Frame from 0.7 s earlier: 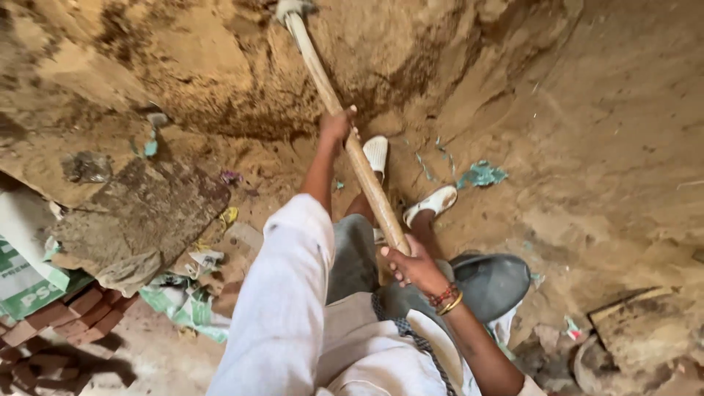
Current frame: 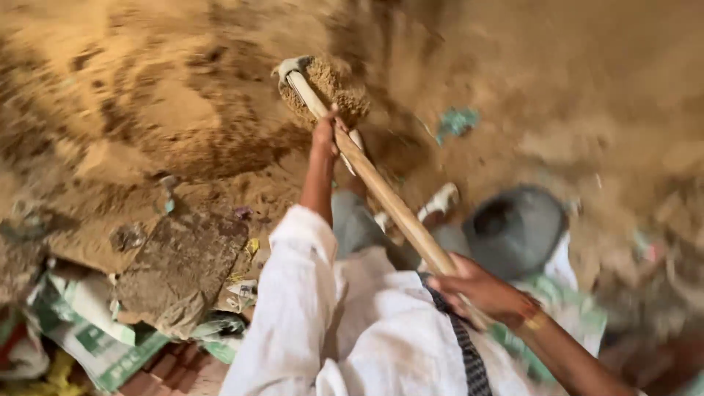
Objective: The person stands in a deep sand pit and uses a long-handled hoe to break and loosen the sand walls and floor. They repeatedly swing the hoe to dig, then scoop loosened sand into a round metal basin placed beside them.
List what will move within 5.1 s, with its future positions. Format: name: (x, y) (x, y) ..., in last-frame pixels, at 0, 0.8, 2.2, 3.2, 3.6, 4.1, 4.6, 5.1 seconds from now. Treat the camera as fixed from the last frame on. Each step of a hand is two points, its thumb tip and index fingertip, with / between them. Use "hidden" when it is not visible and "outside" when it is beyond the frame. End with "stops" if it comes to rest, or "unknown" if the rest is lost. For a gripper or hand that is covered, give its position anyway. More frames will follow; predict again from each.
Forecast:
long-handled hoe: (363, 171) (487, 247) (284, 112) (328, 70) (440, 206) (488, 255) (418, 151) (336, 120)
left hand: (340, 111)/(341, 121) (467, 196)/(470, 203) (194, 52)/(210, 64) (372, 78)/(374, 86) (434, 155)/(434, 161) (482, 221)/(485, 225) (391, 79)/(392, 93) (390, 162)/(387, 171)
right hand: (429, 280)/(425, 270) outside/(556, 383) (410, 206)/(417, 186) (382, 144)/(391, 147) (507, 372)/(515, 347) outside (471, 254)/(479, 238) (387, 198)/(388, 191)

